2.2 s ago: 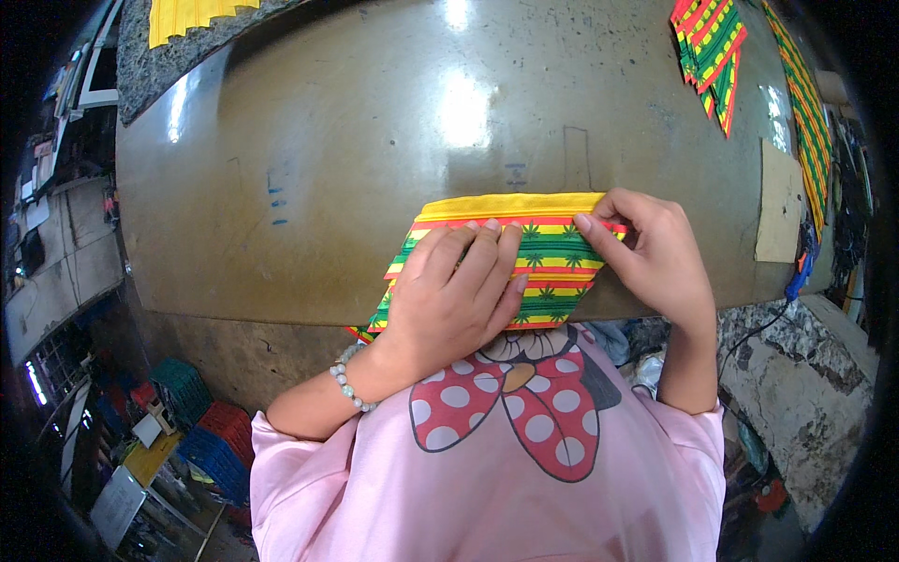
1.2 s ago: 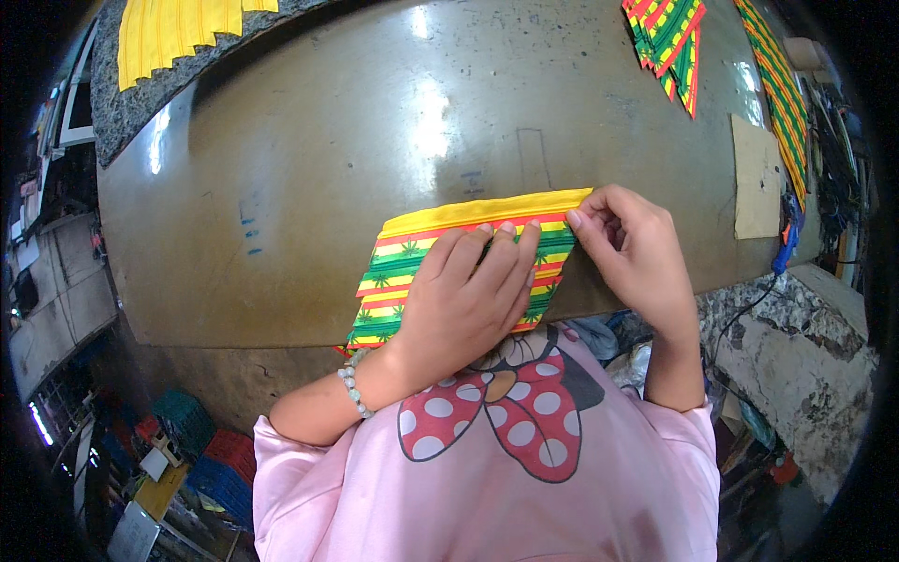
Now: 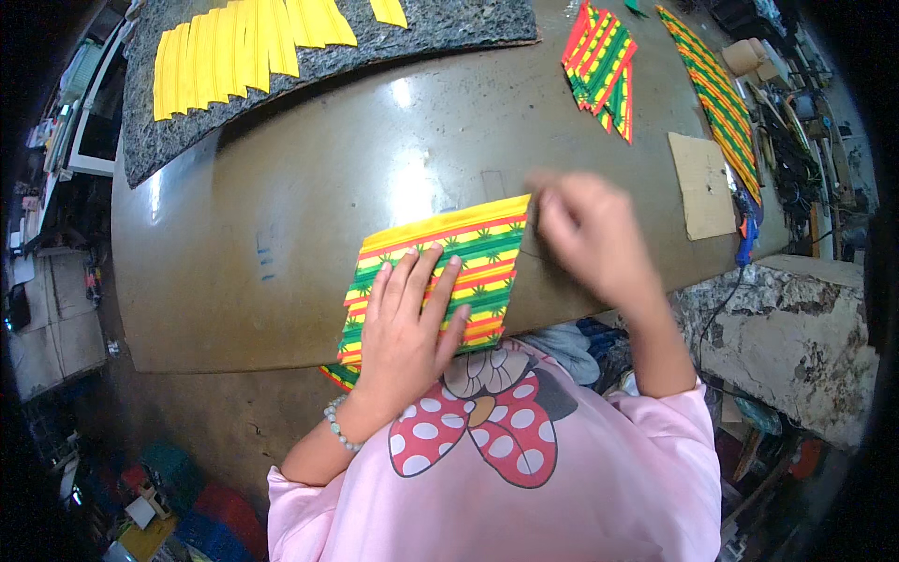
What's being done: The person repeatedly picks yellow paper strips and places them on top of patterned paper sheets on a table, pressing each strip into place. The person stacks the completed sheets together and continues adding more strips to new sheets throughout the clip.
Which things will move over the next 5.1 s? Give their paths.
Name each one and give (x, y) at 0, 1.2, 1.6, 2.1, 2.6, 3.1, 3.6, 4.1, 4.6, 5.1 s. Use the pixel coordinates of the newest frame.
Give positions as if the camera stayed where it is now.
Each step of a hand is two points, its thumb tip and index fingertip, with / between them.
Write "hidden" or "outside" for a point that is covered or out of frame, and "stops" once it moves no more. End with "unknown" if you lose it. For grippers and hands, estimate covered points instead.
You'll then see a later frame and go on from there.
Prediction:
large striped patterned sheet with yellow edge: (457, 302) (347, 234) (295, 236) (308, 251) (246, 236) (267, 233) (306, 230) stops
dark speckled board with yellow strips: (302, 49) (302, 49) (302, 49) (302, 49) (302, 49) (302, 49) (302, 49) outside outside outside
small stack of patterned strips: (597, 56) (591, 51) (598, 55) (593, 52) (595, 51) (583, 69) (577, 67) (581, 56) stops
left hand: (462, 315)/(457, 266) (433, 242)/(469, 214) (343, 252)/(382, 240) (411, 308)/(386, 242) (277, 342)/(288, 309) (278, 330)/(249, 285) (282, 323)/(257, 280) (131, 110)/(152, 129) (134, 23)/(143, 40) (148, 63)/(139, 60)
right hand: (552, 209)/(547, 197) (583, 63)/(602, 49) (587, 92)/(599, 66) (605, 80)/(592, 62) (606, 78)/(608, 67) (599, 67)/(600, 58) (577, 52)/(573, 38) outside unknown

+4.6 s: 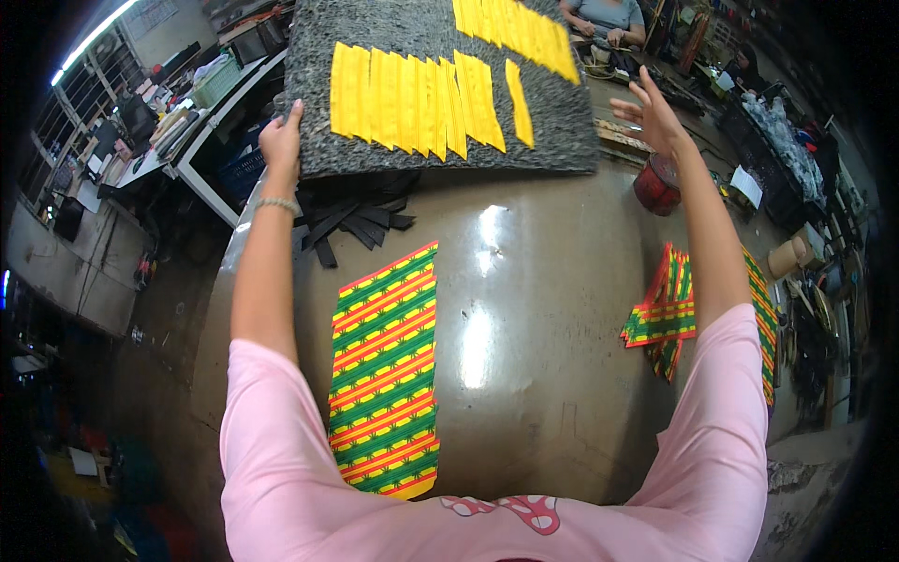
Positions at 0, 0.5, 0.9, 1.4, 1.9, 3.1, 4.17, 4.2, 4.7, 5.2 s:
large striped patterned sheet with yellow edge: (385, 368) (385, 368) (435, 373) (447, 325) (480, 309) stops
dark speckled board with yellow strips: (442, 70) (450, 112) (462, 121) (462, 121) (462, 121) (462, 102) (439, 83) (437, 79) (433, 109) (435, 111)
left hand: (297, 103)/(298, 126) (305, 166)/(296, 154) (439, 433)/(427, 377) (456, 361)/(439, 308) (439, 264)/(434, 226) (310, 174)/(316, 179) (297, 157)/(310, 180) (293, 155)/(308, 175) (290, 168)/(298, 194) (288, 167)/(300, 179)
right hand: (637, 74)/(628, 90) (468, 349)/(455, 311) (467, 383)/(457, 344) (476, 299)/(463, 265) (607, 251)/(597, 238) (600, 151)/(607, 148) (591, 117)/(592, 114) (587, 110)/(588, 107) (570, 190)/(572, 173) (535, 235)/(537, 225)

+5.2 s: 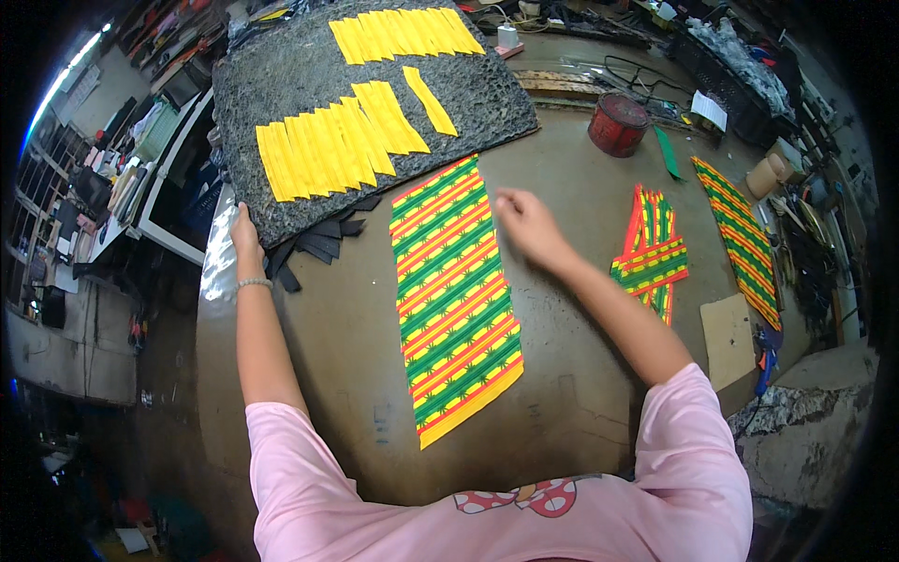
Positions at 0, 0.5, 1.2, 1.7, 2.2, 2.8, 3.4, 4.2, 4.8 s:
large striped patterned sheet with yellow edge: (455, 295) (455, 295) (455, 295) (484, 287) (489, 277) (485, 279) (484, 296) stops
single patterned strip: hidden hidden hidden hidden hidden hidden (769, 262) (483, 434) (487, 416)
left hand: (238, 200)/(253, 208) (239, 206)/(262, 222) (257, 194)/(249, 204) (464, 385)/(454, 322) (483, 417)/(493, 390) (476, 430)/(476, 400) (614, 296)/(630, 280) (439, 425)/(434, 416) (437, 426)/(434, 415)
right hand: (494, 207)/(496, 196) (517, 123)/(506, 125) (494, 155)/(486, 144) (545, 315)/(535, 285) (636, 275)/(632, 256) (646, 279)/(652, 269) (766, 266)/(770, 257) (465, 428)/(475, 418) (462, 413)/(481, 406)

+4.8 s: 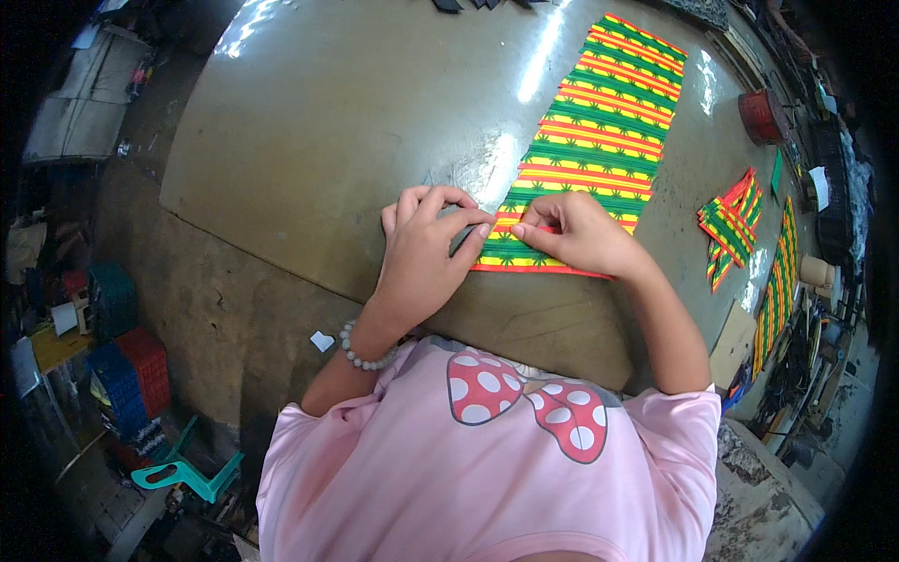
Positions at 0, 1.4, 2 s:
left hand: (483, 235)/(484, 220) (481, 246)/(499, 235) (527, 272)/(543, 239)
right hand: (515, 235)/(533, 239) (555, 233)/(575, 238) (576, 235)/(594, 246)

